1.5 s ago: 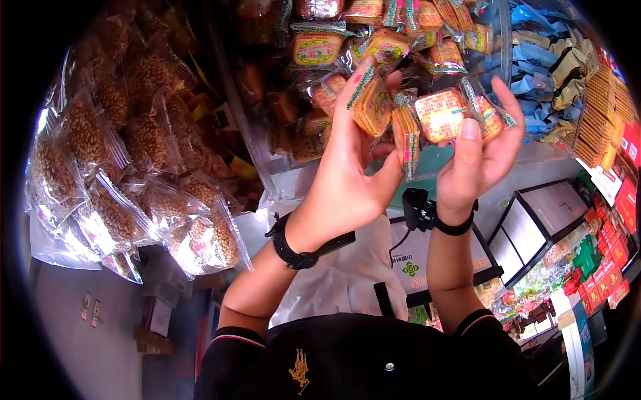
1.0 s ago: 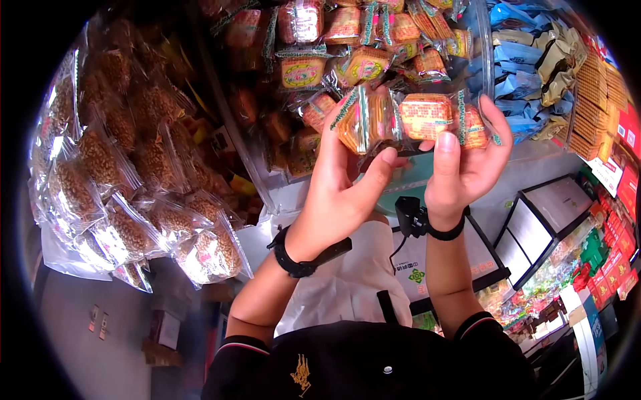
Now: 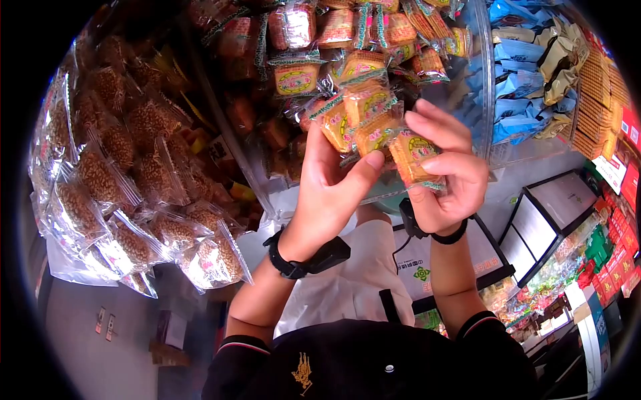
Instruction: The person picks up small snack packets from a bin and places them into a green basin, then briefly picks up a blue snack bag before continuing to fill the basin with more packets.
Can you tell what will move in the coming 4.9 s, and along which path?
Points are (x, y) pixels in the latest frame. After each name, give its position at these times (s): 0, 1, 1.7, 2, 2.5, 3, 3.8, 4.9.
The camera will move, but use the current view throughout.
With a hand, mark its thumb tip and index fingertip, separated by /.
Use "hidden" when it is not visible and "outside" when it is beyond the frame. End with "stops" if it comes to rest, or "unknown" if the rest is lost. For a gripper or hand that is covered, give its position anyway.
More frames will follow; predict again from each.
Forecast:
bunch of small wrapped cracker packets: (376, 130) (456, 215) (399, 199) (407, 189) hidden hidden hidden hidden
left hand: (379, 154)/(354, 101) (452, 249)/(424, 175) (401, 200)/(391, 188) (396, 191)/(393, 178) (392, 169)/(392, 164) (423, 230)/(436, 234) (389, 165)/(358, 107) (406, 176)/(367, 118)
right hand: (406, 168)/(432, 154) (469, 252)/(497, 188) (419, 197)/(413, 198) (421, 197)/(416, 197) (426, 181)/(424, 177) (461, 206)/(465, 201) (394, 117)/(409, 105) (387, 116)/(383, 118)

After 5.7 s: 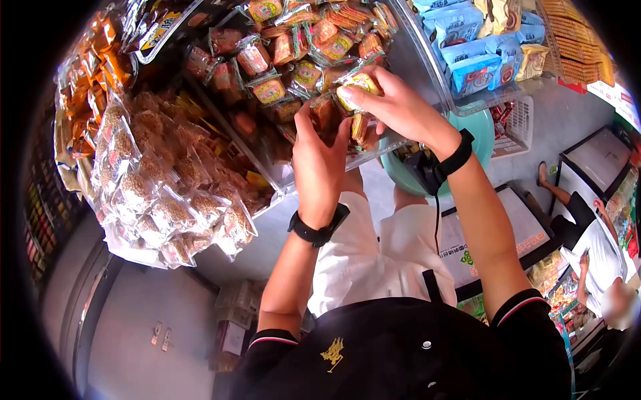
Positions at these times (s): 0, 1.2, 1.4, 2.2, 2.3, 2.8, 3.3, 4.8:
small yellow-label snack packet: (359, 90) (472, 161) (461, 169) (459, 158) (464, 155) hidden hidden hidden
handful of small snack packets: (329, 116) (445, 175) (431, 186) (427, 163) (434, 164) hidden hidden hidden
left hand: (346, 123)/(315, 102) (445, 172)/(437, 171) (432, 183)/(428, 177) (429, 173)/(425, 169) (436, 171)/(433, 170) (399, 181)/(406, 180) (355, 129)/(316, 138) (344, 129)/(317, 120)
right hand: (345, 92)/(351, 86) (470, 160)/(468, 160) (455, 171)/(460, 166) (462, 165)/(460, 158) (465, 158)/(462, 153) (493, 158)/(488, 141) (366, 125)/(382, 87) (359, 111)/(346, 101)

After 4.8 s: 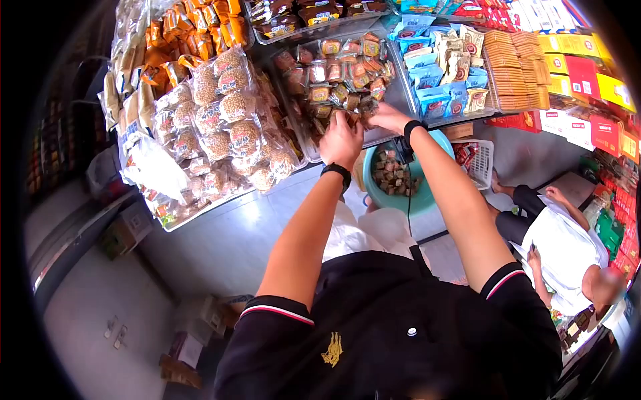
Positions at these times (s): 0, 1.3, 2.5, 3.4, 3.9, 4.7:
handful of small snack packets: (346, 118) (383, 175) hidden hidden hidden hidden
handful of small snack packets: (368, 108) (423, 191) hidden hidden hidden hidden
left hand: (360, 122)/(344, 117) (389, 177)/(384, 175) (511, 374)/outside unknown
right hand: (365, 120)/(358, 113) (422, 187)/(427, 190) (423, 194)/(423, 192) (520, 183)/(524, 175) unknown

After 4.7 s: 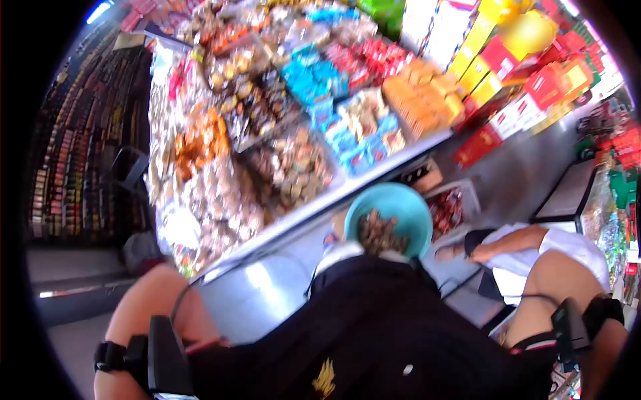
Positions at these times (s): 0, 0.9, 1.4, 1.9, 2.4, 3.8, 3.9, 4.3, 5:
blue snack bag with yellow label: hidden (264, 66) (322, 85) (285, 88) (355, 176) (486, 220) (477, 218) (412, 183) (320, 91)

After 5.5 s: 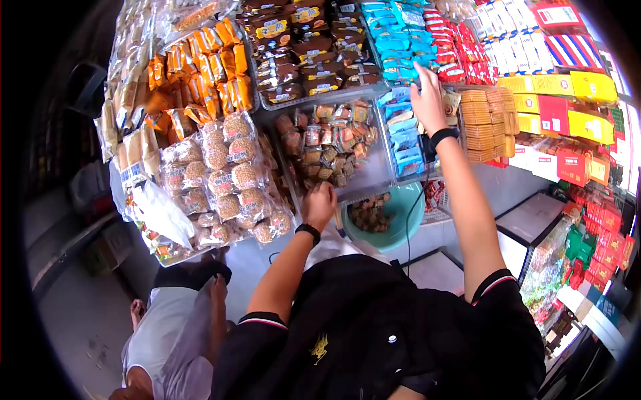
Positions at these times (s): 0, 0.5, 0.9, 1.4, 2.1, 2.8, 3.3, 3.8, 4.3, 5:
left hand: (333, 191)/(330, 189) (338, 193)/(330, 198) (341, 194)/(333, 201) (341, 193)/(333, 200) (341, 193)/(333, 201) (342, 194)/(334, 201) (341, 197)/(332, 204) (343, 197)/(335, 204) (344, 197)/(336, 205) (345, 205)/(334, 200)
right hand: (416, 84)/(417, 65) (366, 182)/(372, 185) (363, 180)/(368, 184) (364, 180)/(367, 183) (365, 180)/(368, 184) (365, 184)/(368, 187) (367, 186)/(368, 188) (366, 185)/(368, 186) (366, 185)/(369, 187) (380, 199)/(383, 200)

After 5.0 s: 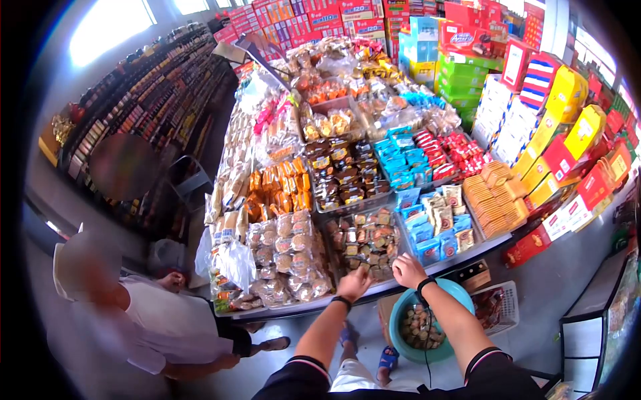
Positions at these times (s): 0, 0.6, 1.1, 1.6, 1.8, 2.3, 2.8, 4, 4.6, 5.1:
left hand: (370, 276)/(363, 274) outside outside outside outside outside outside unknown
right hand: (397, 268)/(399, 269) (470, 388)/(471, 389) (480, 365)/(477, 366) (479, 383)/(478, 383) (473, 387)/(472, 387) (475, 380)/(473, 380) (475, 375)/(473, 375) unknown

